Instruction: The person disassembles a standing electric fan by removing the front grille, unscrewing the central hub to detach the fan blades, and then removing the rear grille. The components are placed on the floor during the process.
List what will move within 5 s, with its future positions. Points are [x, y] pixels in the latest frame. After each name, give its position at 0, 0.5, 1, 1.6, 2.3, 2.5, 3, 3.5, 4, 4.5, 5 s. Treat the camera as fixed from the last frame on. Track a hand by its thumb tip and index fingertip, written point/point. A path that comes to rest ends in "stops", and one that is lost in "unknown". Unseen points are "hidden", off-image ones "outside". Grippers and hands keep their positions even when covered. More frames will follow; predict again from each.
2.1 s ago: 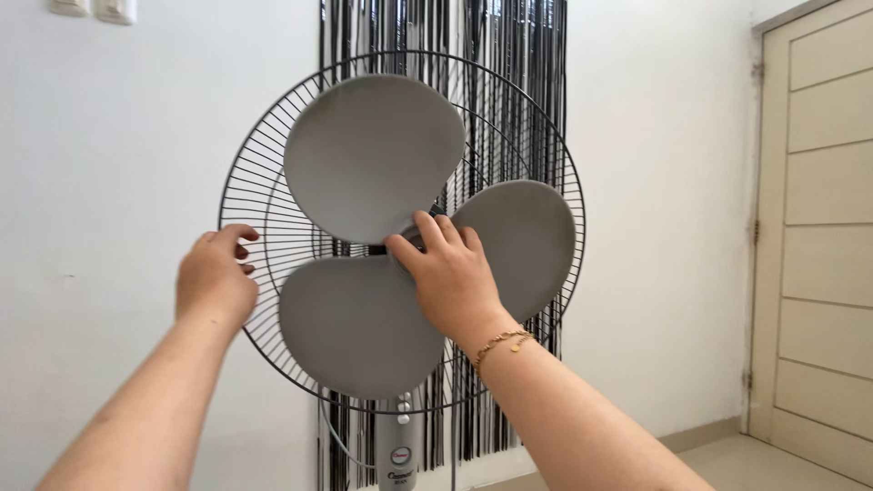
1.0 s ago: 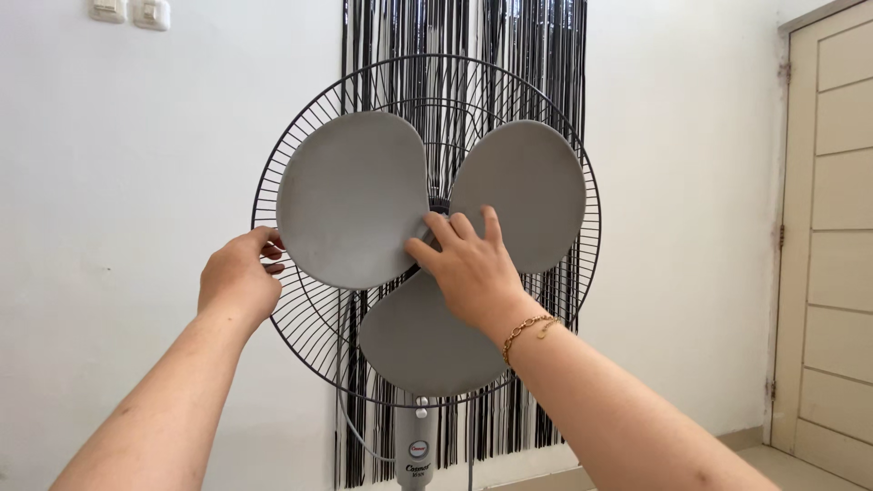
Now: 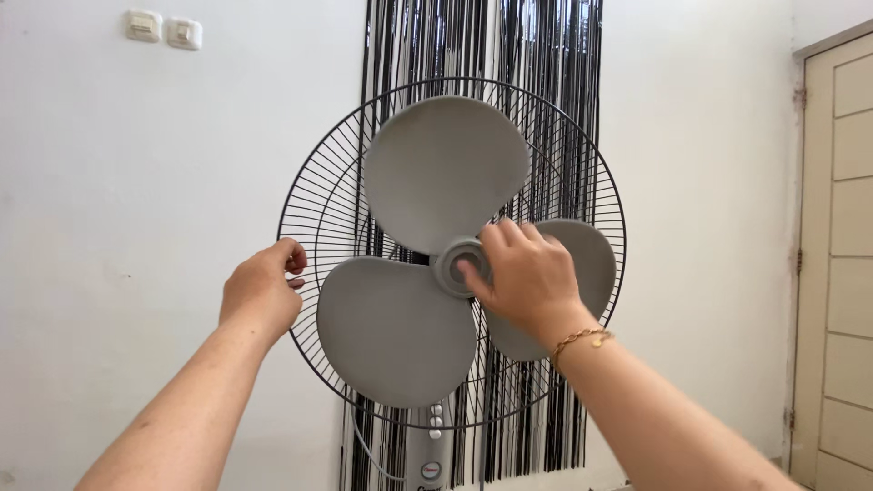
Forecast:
right hand: [468, 272]/[494, 255] [447, 290]/[460, 231] [439, 273]/[491, 249] [443, 277]/[491, 233] [467, 289]/[425, 268] [449, 291]/[452, 246] [445, 242]/[502, 231] [471, 292]/[466, 234] [448, 278]/[475, 264] [445, 288]/[461, 235] [449, 277]/[463, 226]

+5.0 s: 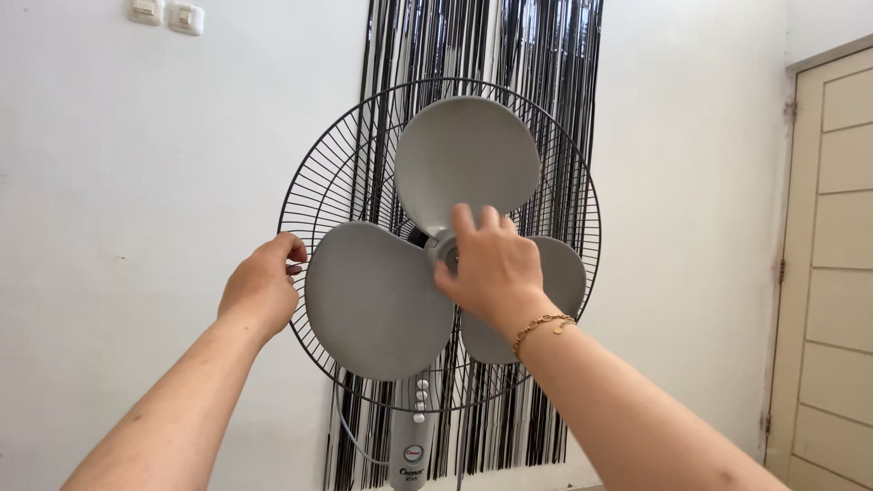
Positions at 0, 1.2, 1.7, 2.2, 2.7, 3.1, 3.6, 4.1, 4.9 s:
gray three-blade fan propeller: [456, 255] [459, 253] [472, 252] [473, 259] [466, 252] [468, 254] [478, 261] [496, 246] outside
left hand: [272, 291]/[300, 264] [268, 302]/[300, 260] [280, 300]/[302, 261] [278, 299]/[300, 254] [311, 289]/[301, 232] [308, 306]/[301, 241] [289, 300]/[295, 244] [313, 210]/[326, 235] outside
right hand: [447, 274]/[461, 225] [471, 272]/[421, 241] [441, 237]/[493, 259] [461, 300]/[443, 233] [425, 261]/[481, 230] [439, 291]/[463, 221] [444, 287]/[474, 231] [455, 271]/[485, 203] [112, 357]/[115, 328]

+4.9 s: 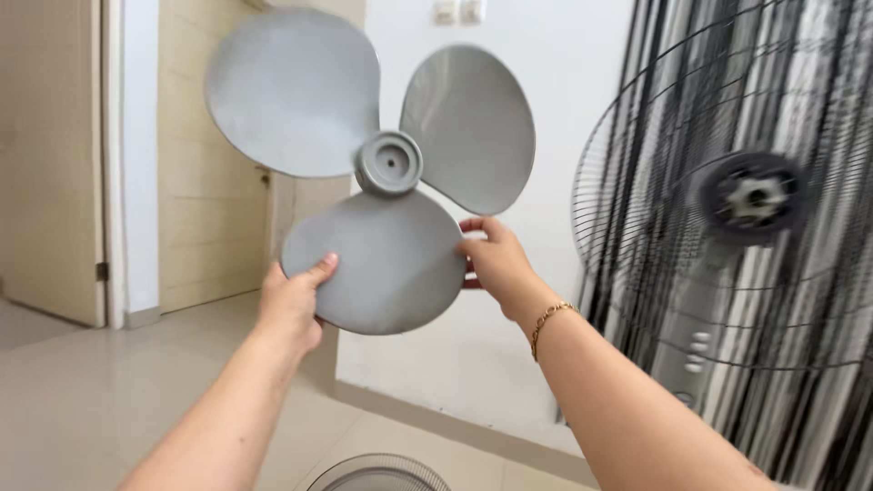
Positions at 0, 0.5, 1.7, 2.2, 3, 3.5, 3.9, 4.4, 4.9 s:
gray three-blade fan propeller: [390, 164] [401, 361] outside outside hidden hidden hidden hidden hidden
gray star-shaped locking nut: [754, 198] hidden hidden hidden [771, 239] [779, 233] [791, 237] stops
left hand: [332, 254]/[318, 242] [359, 409]/[350, 403] outside [515, 382]/[504, 351] [710, 246]/[748, 188] [732, 271]/[751, 192] [738, 266]/[766, 207] [716, 253]/[771, 174] [630, 145]/[634, 96]
right hand: [459, 247]/[457, 230] [441, 421]/[441, 408] outside [520, 471]/[511, 453] [748, 269]/[767, 216] [753, 259]/[778, 221] [750, 257]/[791, 229] [743, 255]/[786, 232] [744, 256]/[780, 223]

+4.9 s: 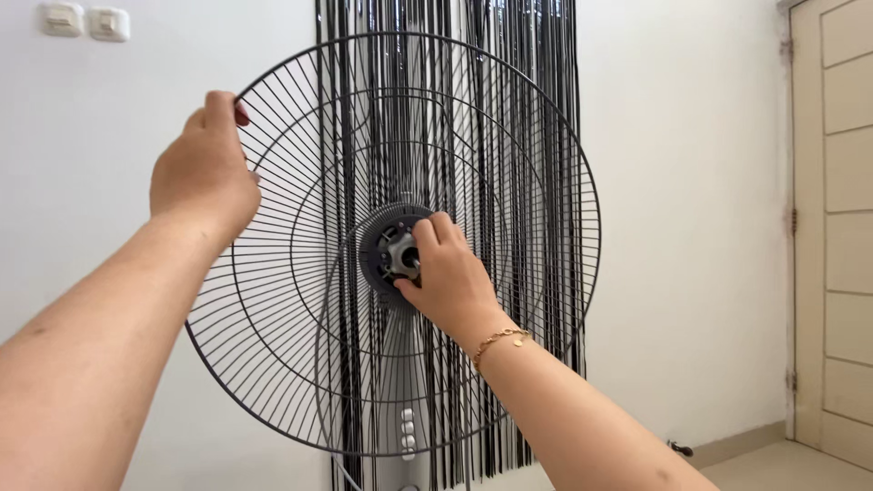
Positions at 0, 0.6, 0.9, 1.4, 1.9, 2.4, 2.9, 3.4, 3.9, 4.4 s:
left hand: [244, 172]/[228, 108] [243, 181]/[234, 132] [225, 191]/[238, 136] [254, 195]/[236, 117] [396, 291]/[392, 233] [386, 265]/[393, 229] [380, 265]/[402, 221] [401, 242]/[408, 232] [397, 237]/[400, 234] [396, 259]/[408, 232]
right hand: [402, 282]/[418, 242] [392, 274]/[416, 240] [389, 272]/[420, 245] [394, 269]/[431, 243] [408, 282]/[421, 237] [403, 279]/[426, 234] [391, 262]/[435, 240] [400, 278]/[441, 261] [401, 277]/[437, 249] [403, 281]/[433, 244]

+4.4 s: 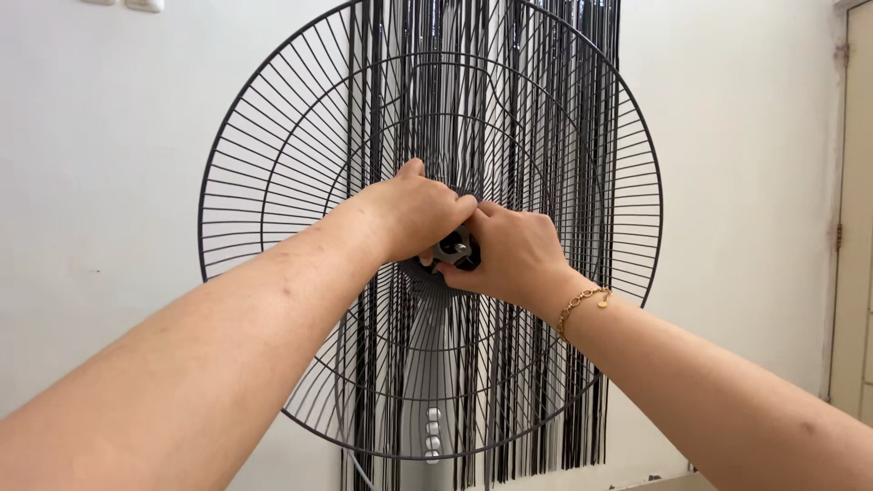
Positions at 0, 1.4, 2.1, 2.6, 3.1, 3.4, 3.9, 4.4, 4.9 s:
gray star-shaped locking nut: [453, 245] [453, 240] [451, 238] [444, 238] [449, 243] [451, 227] [454, 237] stops
left hand: [435, 249]/[449, 222] [432, 253]/[452, 214] [429, 259]/[424, 216] [431, 267]/[416, 253] [427, 263]/[431, 221] [430, 262]/[417, 239] [426, 274]/[429, 206] [415, 242]/[433, 208] [418, 239]/[436, 206]
right hand: [441, 273]/[474, 236] [445, 266]/[467, 229] [452, 273]/[463, 211] [451, 254]/[437, 223] [443, 277]/[451, 218] [462, 241]/[446, 207] [446, 265]/[471, 221] [448, 279]/[478, 216] [467, 279]/[470, 208]

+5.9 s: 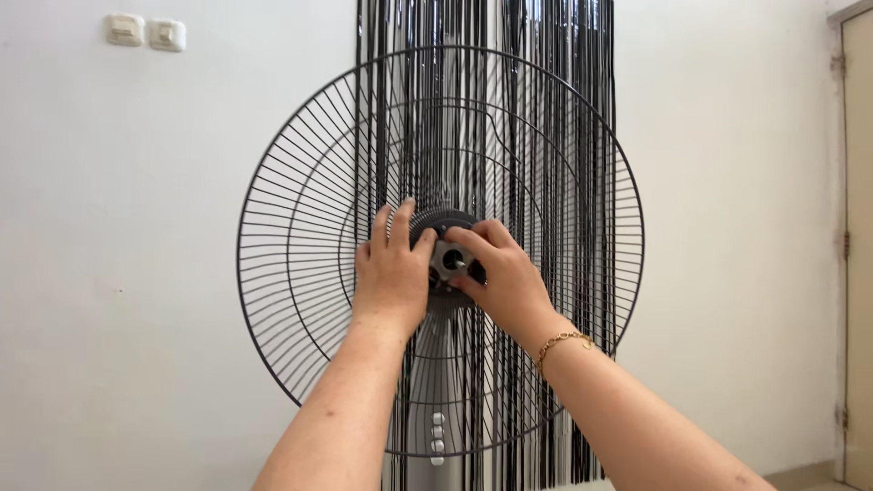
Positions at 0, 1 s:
right hand: [452, 281]/[451, 231] [470, 292]/[450, 236]

